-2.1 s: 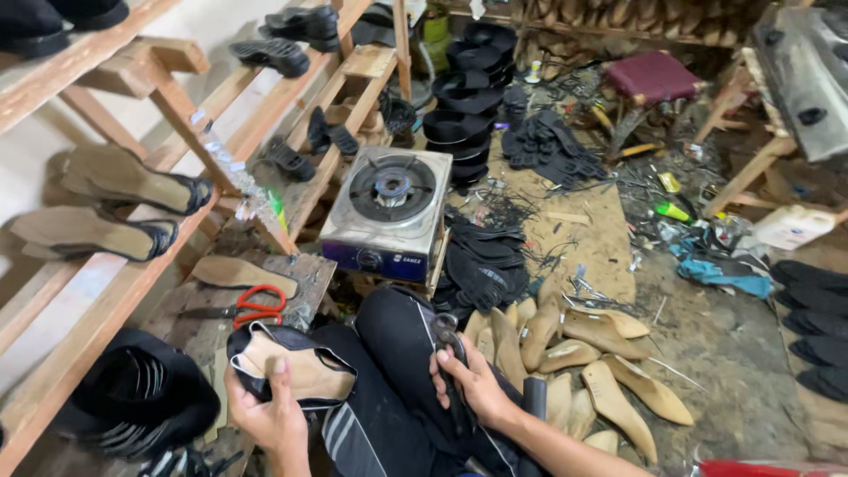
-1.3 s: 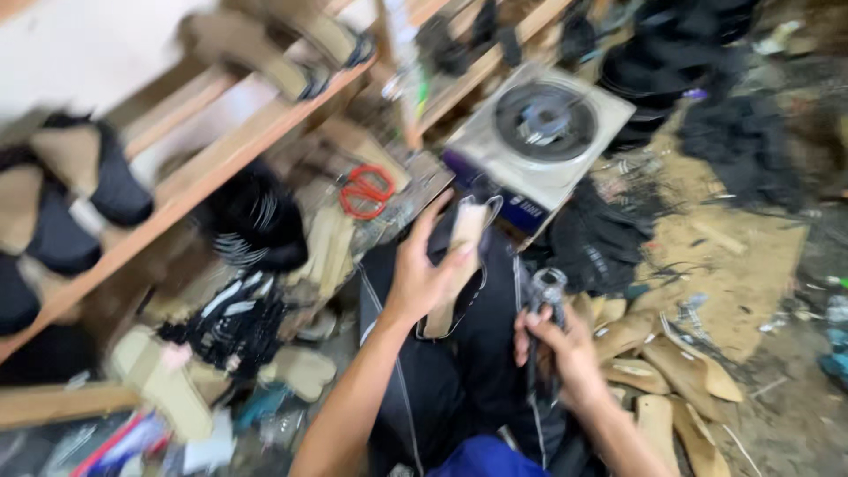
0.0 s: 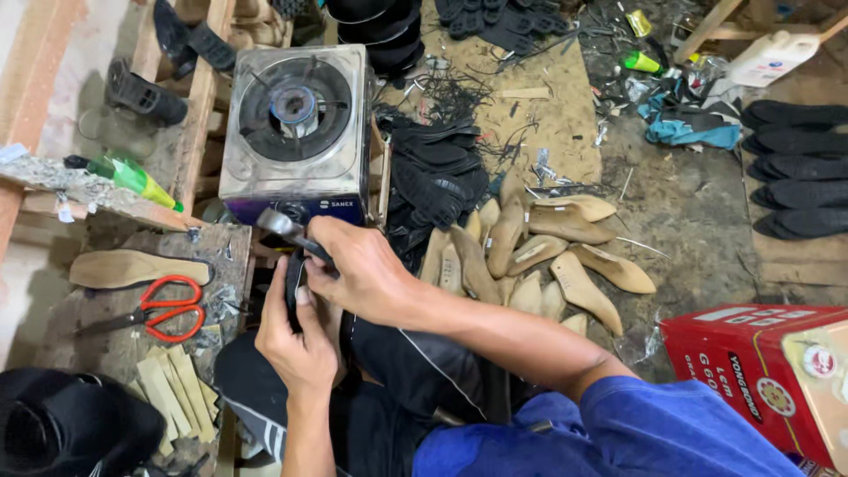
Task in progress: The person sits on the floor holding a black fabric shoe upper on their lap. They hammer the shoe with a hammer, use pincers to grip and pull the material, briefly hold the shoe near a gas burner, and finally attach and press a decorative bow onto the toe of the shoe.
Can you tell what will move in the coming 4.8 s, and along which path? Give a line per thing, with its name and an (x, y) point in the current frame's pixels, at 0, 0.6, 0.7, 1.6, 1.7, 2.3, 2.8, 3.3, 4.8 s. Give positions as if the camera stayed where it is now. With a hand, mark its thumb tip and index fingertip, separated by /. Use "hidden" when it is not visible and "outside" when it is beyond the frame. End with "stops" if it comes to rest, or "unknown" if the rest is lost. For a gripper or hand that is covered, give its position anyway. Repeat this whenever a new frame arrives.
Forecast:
black shoe upper on wooden last: (315, 302) (309, 297) (306, 292) (297, 306) (302, 299) (305, 299) (311, 291) (312, 304) (315, 332)
black-handled metal pincers: (302, 241) (382, 299) (377, 297) (388, 290) (377, 291) (356, 276) (350, 277) (346, 267) (343, 272)
left hand: (302, 287)/(283, 257) (297, 303)/(285, 271) (300, 306)/(285, 272) (330, 305)/(293, 266) (327, 306)/(283, 266) (323, 297)/(281, 265) (332, 300)/(283, 260) (299, 300)/(283, 266) (290, 284)/(292, 259)
right hand: (311, 266)/(321, 245) (372, 327)/(367, 333) (363, 321)/(360, 328) (355, 300)/(368, 314) (345, 307)/(356, 315) (338, 302)/(349, 297) (382, 292)/(372, 287) (374, 285)/(364, 272) (367, 278)/(365, 271)

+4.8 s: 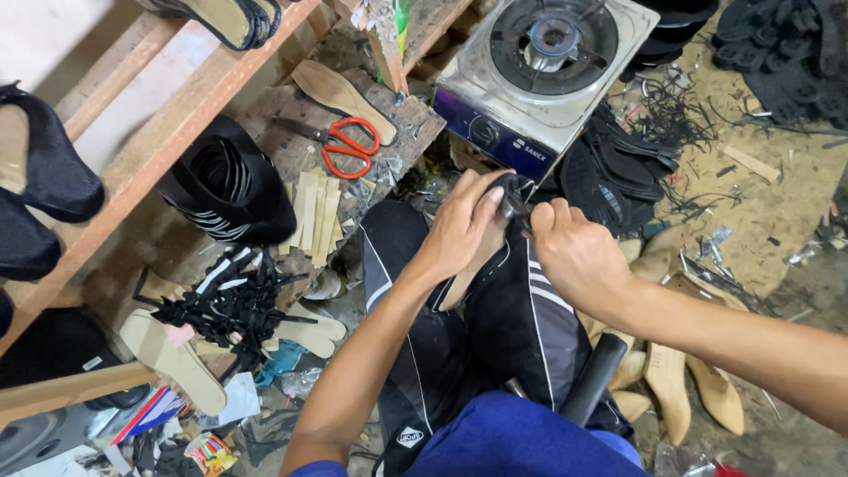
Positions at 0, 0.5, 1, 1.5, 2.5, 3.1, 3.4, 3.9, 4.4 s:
black shoe upper on wooden last: (482, 249) (480, 247) (475, 252) (445, 262) (447, 281) (451, 283) (449, 290) stops
black-handled metal pincers: (522, 215) (521, 215) (529, 216) (482, 406) stops
hammer with long metal head and black handle: (588, 390) (588, 390) (588, 390) (602, 399) (531, 234) (519, 237) (512, 260) (505, 284) (517, 237)
left hand: (495, 196)/(505, 175) (496, 191)/(506, 175) (497, 188)/(507, 184) (427, 192)/(444, 176) (453, 237)/(454, 216) (453, 237)/(447, 200) (384, 209)/(451, 199) (382, 209)/(452, 202) (418, 221)/(460, 215)
right hand: (550, 235)/(555, 228) (529, 243)/(547, 226) (517, 234)/(531, 221) (602, 388)/(577, 365) (492, 254)/(496, 249) (484, 252)/(500, 246) (489, 269)/(500, 256) (493, 296)/(498, 272) (501, 266)/(512, 246)

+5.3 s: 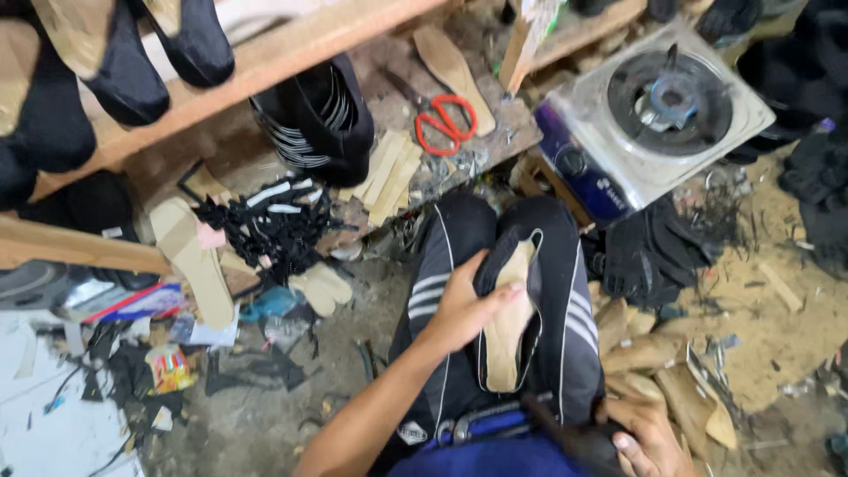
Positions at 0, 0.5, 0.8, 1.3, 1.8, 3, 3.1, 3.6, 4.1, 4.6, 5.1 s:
black shoe upper on wooden last: (507, 313) (513, 304) (507, 309) (503, 309) (695, 182) (533, 284) (519, 268) (511, 207) (539, 248) (536, 243) (531, 238)
black-handled metal pincers: (484, 424) (484, 424) (484, 424) (484, 424) (484, 424) (484, 424) (484, 424) (490, 391) (583, 282) (568, 254) (554, 245)
hammer with long metal head and black handle: (583, 444) outside stops
left hand: (523, 284)/(518, 263) (524, 297)/(514, 261) (510, 265)/(506, 238) (504, 260)/(511, 228) (512, 242)/(523, 221) (498, 216)/(514, 174) (507, 216)/(517, 176) (515, 192)/(496, 136) (525, 228)/(546, 187) (522, 225)/(548, 185) (522, 225)/(530, 135)
right hand: (615, 439)/(601, 419) (524, 264)/(541, 258) (523, 267)/(534, 264) (556, 276)/(565, 244) (731, 199)/(670, 200) (581, 291)/(535, 300) (553, 309)/(523, 312) (485, 402)/(490, 384) (583, 326)/(557, 294) (573, 292)/(596, 266) (566, 288)/(580, 269)

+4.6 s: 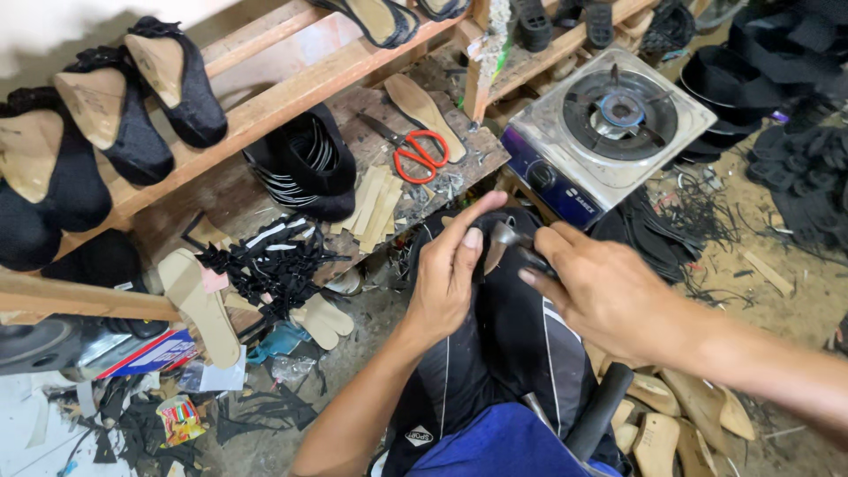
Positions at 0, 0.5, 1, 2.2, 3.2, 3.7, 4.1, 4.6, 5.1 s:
black shoe upper on wooden last: (490, 241) (485, 238) (486, 239) (477, 250) (460, 255) (457, 274) (491, 305) (492, 313) (494, 312)
black-handled metal pincers: (527, 252) (518, 247) (510, 251) (489, 287) (464, 303) (471, 421) stops
hammer with long metal head and black handle: (594, 419) (594, 419) (594, 419) (594, 419) (594, 419) (594, 419) (601, 437) (549, 277) (627, 318)
left hand: (476, 227)/(494, 192) (479, 228)/(470, 153) (475, 237)/(464, 160) (461, 257)/(454, 194) (449, 272)/(447, 233) (440, 252)/(458, 218) (485, 214)/(517, 241) (474, 210)/(514, 249) (465, 221)/(517, 253)
right hand: (534, 283)/(550, 258) (530, 282)/(540, 263) (521, 283)/(532, 266) (492, 304)/(512, 291) (456, 322)/(469, 312) (573, 396)/(561, 367) (633, 461)/(601, 422) (532, 318)/(540, 306) (592, 339)/(598, 317)

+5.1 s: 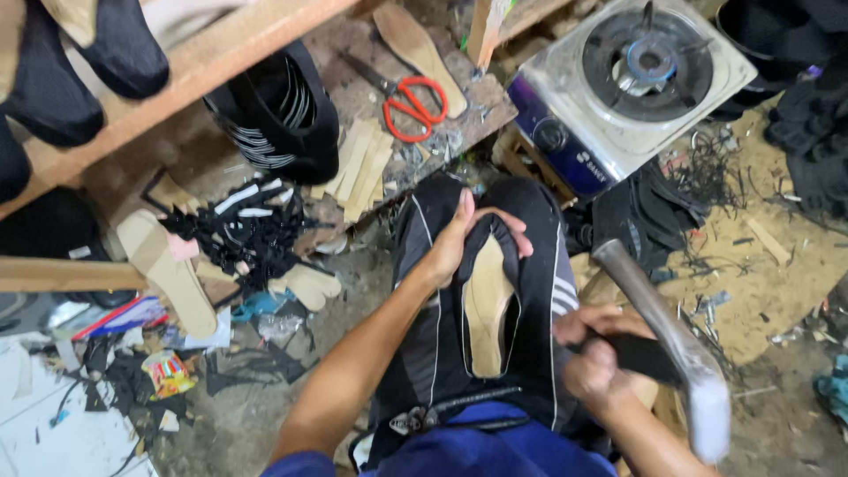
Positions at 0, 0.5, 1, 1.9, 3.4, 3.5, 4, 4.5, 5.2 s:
black shoe upper on wooden last: (489, 295) (489, 301) (488, 304) (490, 301) (484, 224) (488, 229) (522, 220) (509, 160) (509, 176)
hammer with long metal head and black handle: (656, 355) (581, 240) (552, 267) (570, 270) (610, 460) stops
left hand: (462, 193)/(518, 230) (460, 191)/(513, 230) (460, 193)/(510, 229) (467, 190)/(512, 227) (474, 268)/(466, 231) (474, 265)/(469, 239) (485, 288)/(464, 217) (508, 176)/(509, 80) (521, 210)/(499, 112)
right hand: (598, 345)/(607, 319) (542, 268)/(546, 277) (529, 281)/(536, 272) (536, 287)/(540, 305) (488, 350)/(521, 312) (500, 348)/(511, 350) (524, 265)/(560, 162) (511, 167)/(528, 88) (513, 195)/(531, 129)

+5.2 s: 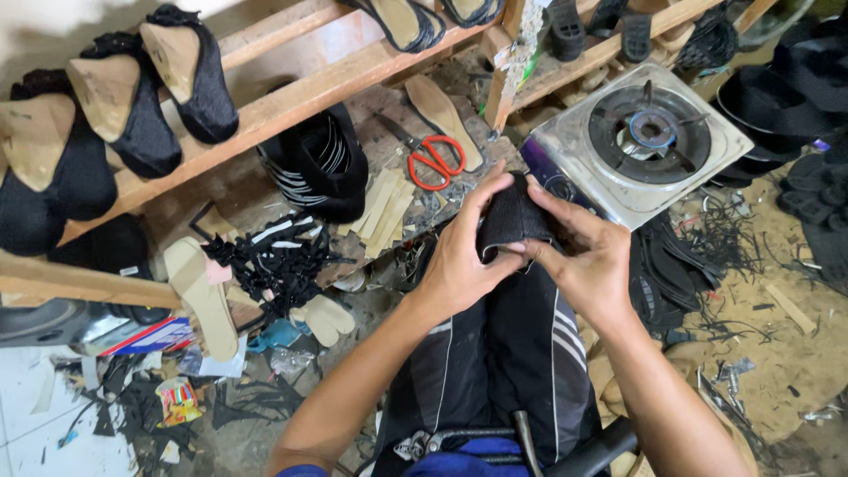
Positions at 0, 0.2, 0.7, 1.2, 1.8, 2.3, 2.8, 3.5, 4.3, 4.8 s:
black shoe upper on wooden last: (514, 225) (515, 266) (521, 281) (515, 222) (485, 264) (501, 263) (504, 265) (491, 268) stops
black-handled metal pincers: (461, 445) (461, 445) (461, 445) (461, 445) (455, 446) (513, 355) (531, 331) (539, 302) (490, 328) (506, 323)
left hand: (525, 256)/(506, 171) (520, 300)/(508, 221) (524, 317)/(523, 233) (524, 240)/(532, 175) (447, 274)/(410, 253) (481, 267)/(481, 245) (487, 288)/(498, 251) (455, 300)/(458, 267) (458, 312)/(465, 275) (478, 290)/(478, 258)
right hand: (518, 243)/(534, 187) (529, 301)/(543, 238) (538, 308)/(553, 260) (546, 233)/(544, 178) (477, 448)/(474, 428) (495, 372)/(497, 359) (537, 335)/(515, 317) (524, 306)/(517, 309) (481, 344)/(497, 341) (513, 342)/(519, 328)

